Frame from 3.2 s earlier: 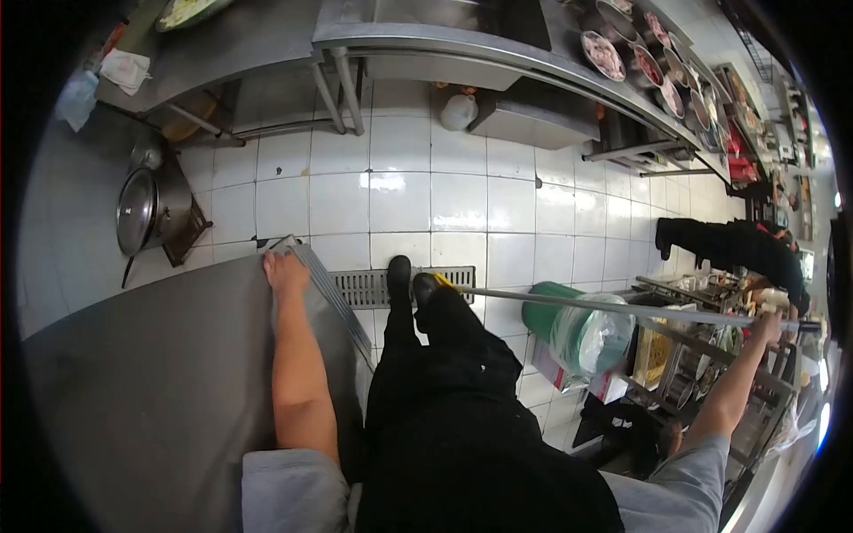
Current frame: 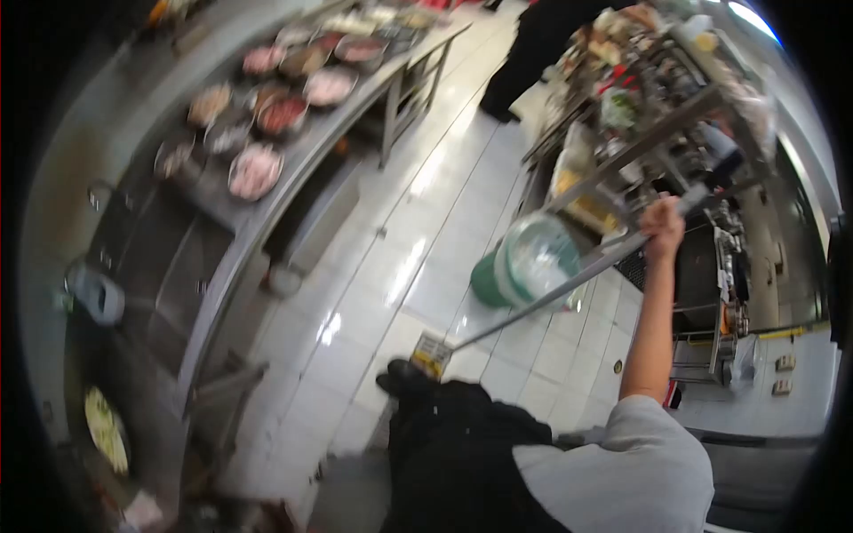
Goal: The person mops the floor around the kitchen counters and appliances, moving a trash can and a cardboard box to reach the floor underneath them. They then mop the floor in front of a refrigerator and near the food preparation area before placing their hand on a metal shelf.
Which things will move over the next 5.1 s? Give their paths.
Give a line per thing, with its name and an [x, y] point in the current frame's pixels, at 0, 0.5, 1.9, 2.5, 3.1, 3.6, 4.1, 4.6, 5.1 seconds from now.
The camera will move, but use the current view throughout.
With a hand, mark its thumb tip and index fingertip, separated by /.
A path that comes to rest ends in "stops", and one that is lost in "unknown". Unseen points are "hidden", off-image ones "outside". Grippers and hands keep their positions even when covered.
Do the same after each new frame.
string mop with grey handle and yellow clamp: hidden [539, 283] [540, 304] [531, 292] [541, 309] [542, 316] [586, 294] [562, 331] [575, 430]

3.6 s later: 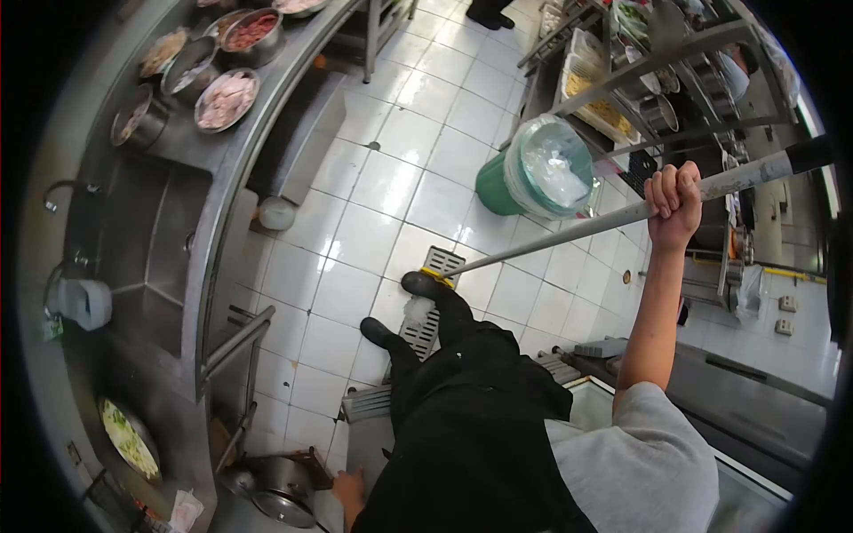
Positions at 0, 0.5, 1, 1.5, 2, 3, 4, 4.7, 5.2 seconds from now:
string mop with grey handle and yellow clamp: [600, 224] [622, 201] [601, 240] [661, 360] [696, 139] outside outside outside outside
left hand: [361, 465]/[342, 474] [372, 455]/[358, 459] [319, 396]/[313, 395] [299, 358]/[297, 359] [369, 228]/[372, 224] [519, 18]/[517, 6] outside outside outside
right hand: [687, 169]/[685, 190] [700, 156]/[696, 170] [627, 211]/[623, 224] unknown

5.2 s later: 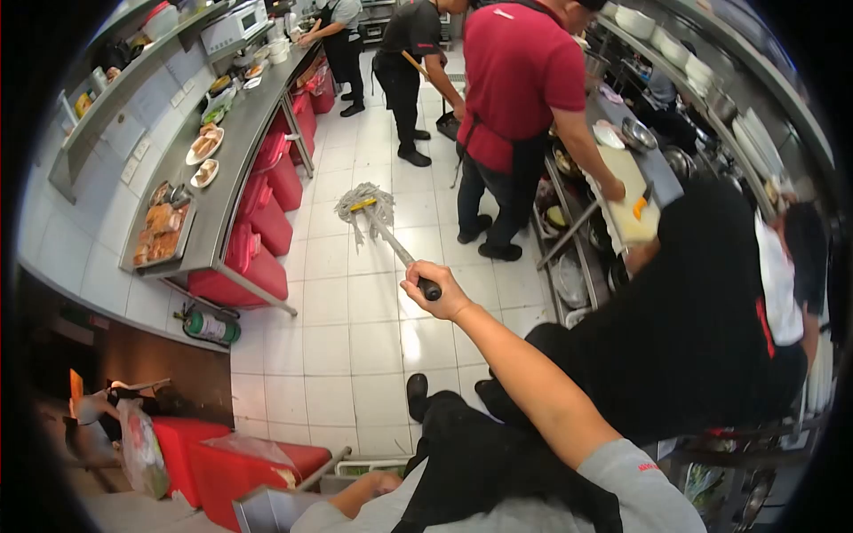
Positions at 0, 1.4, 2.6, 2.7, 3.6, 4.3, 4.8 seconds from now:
string mop with grey handle and yellow clamp: [392, 241] [330, 111] [319, 57] [318, 55] [334, 44] [362, 23] [380, 15]
left hand: [400, 479]/[397, 478] [351, 133]/[344, 136] [338, 79]/[333, 82] [338, 76]/[333, 79] [338, 72]/[339, 68] [351, 54]/[354, 49] [388, 30]/[386, 30]
right hand: [403, 281]/[416, 282] [322, 86]/[329, 84] [299, 30]/[304, 27] [298, 30]/[302, 27] [309, 25]/[312, 22] [351, 35]/[354, 33] [368, 7]/[370, 7]

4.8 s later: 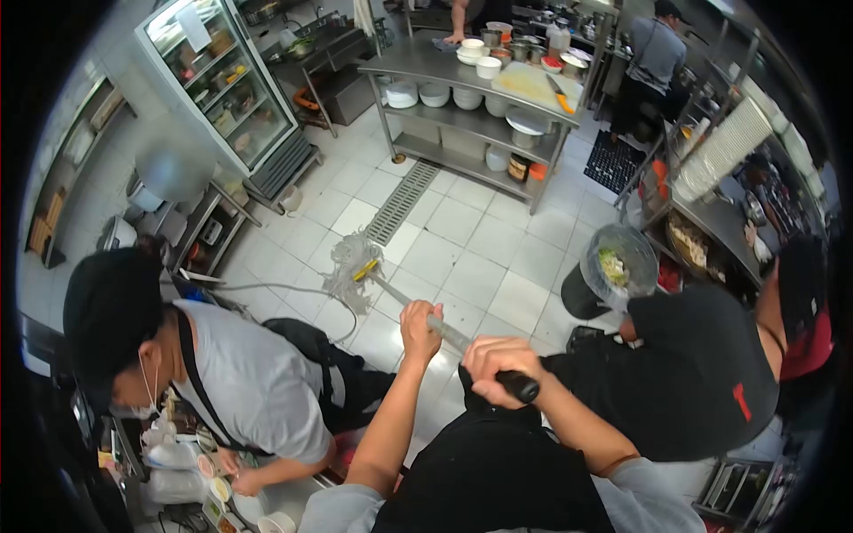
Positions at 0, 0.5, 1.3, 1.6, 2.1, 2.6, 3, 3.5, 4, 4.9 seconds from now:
string mop with grey handle and yellow clamp: [416, 309] [338, 213] [336, 119] [291, 143] [265, 165] [335, 68] [335, 52] [316, 42] [339, 54] [351, 20]
left hand: [440, 307]/[432, 311] [376, 246]/[362, 223] [362, 156]/[360, 158] [302, 183]/[299, 182] [276, 191]/[267, 196] [343, 118]/[339, 111] [358, 72]/[353, 71] [343, 67]/[339, 72] [357, 73]/[359, 70] [369, 53]/[371, 53]
right hand: [472, 383]/[491, 380] [377, 247]/[382, 240] [358, 24]/[372, 24] [308, 78]/[314, 77] [284, 124]/[283, 121] [345, 0]/outside [320, 27]/[324, 24] outside [314, 43]/[317, 39] outside

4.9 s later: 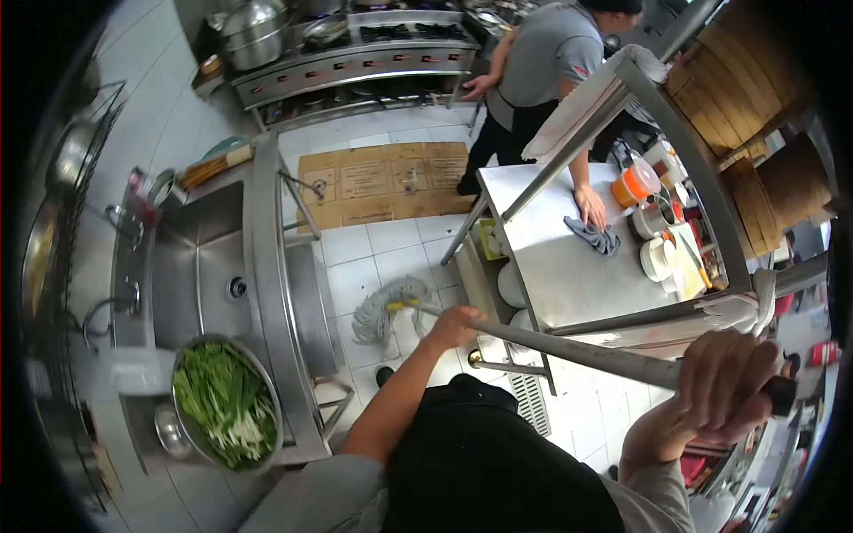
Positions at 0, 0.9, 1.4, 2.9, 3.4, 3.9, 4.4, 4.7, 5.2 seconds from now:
string mop with grey handle and yellow clamp: [520, 337] [500, 190] [432, 125] [432, 80] [451, 99] [467, 104] [513, 136] [482, 115] [538, 128]
left hand: [480, 324]/[477, 318] [469, 242]/[459, 241] [433, 203]/[440, 199] [431, 160]/[431, 156] [449, 162]/[456, 159] [471, 166]/[472, 161] [485, 163]/[496, 167] [467, 162]/[471, 157] [509, 154]/[519, 154]
right hand: [761, 406]/[738, 390] [668, 75]/[670, 90] outside outside [411, 4]/[405, 7] [431, 9]/[427, 16] [462, 104]/[462, 108] [434, 44]/[430, 50] [500, 111]/[501, 113]

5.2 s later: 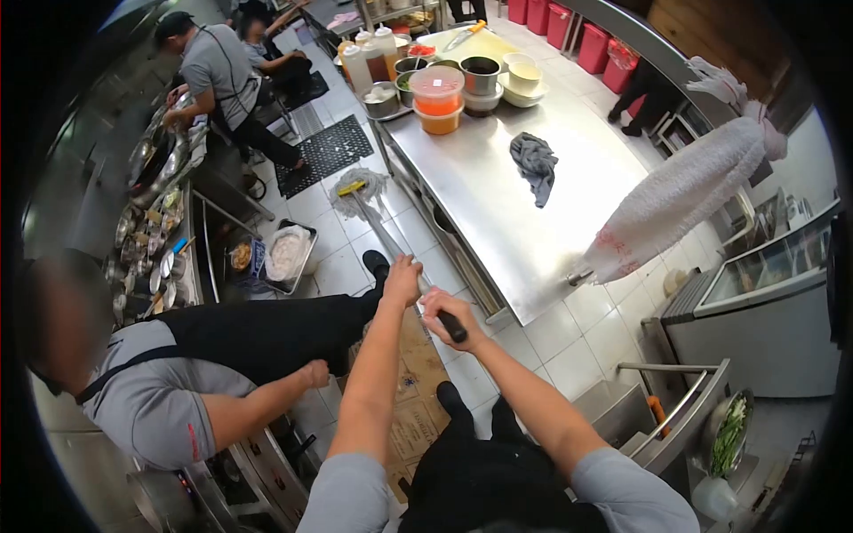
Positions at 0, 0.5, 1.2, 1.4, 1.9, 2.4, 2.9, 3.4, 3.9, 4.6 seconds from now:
string mop with grey handle and yellow clamp: [393, 249] [420, 293] [386, 292] [360, 266] [403, 335] [397, 380] [392, 376] [407, 379] [437, 315] [564, 416]
left hand: [419, 283]/[415, 269] [435, 288]/[422, 289] [426, 297]/[417, 307] [394, 274]/[386, 282] [451, 336]/[440, 346] [409, 360]/[400, 367] [384, 364]/[380, 365] [405, 368]/[400, 367] [449, 310]/[446, 305] [512, 379]/[510, 368]
right hand: [427, 320]/[437, 319] [475, 380]/[499, 375] [448, 376]/[460, 375] [407, 335]/[416, 334] [511, 447]/[533, 443] [476, 467]/[492, 461] [454, 430]/[465, 428] [484, 440]/[497, 437] [513, 411]/[524, 411] outside

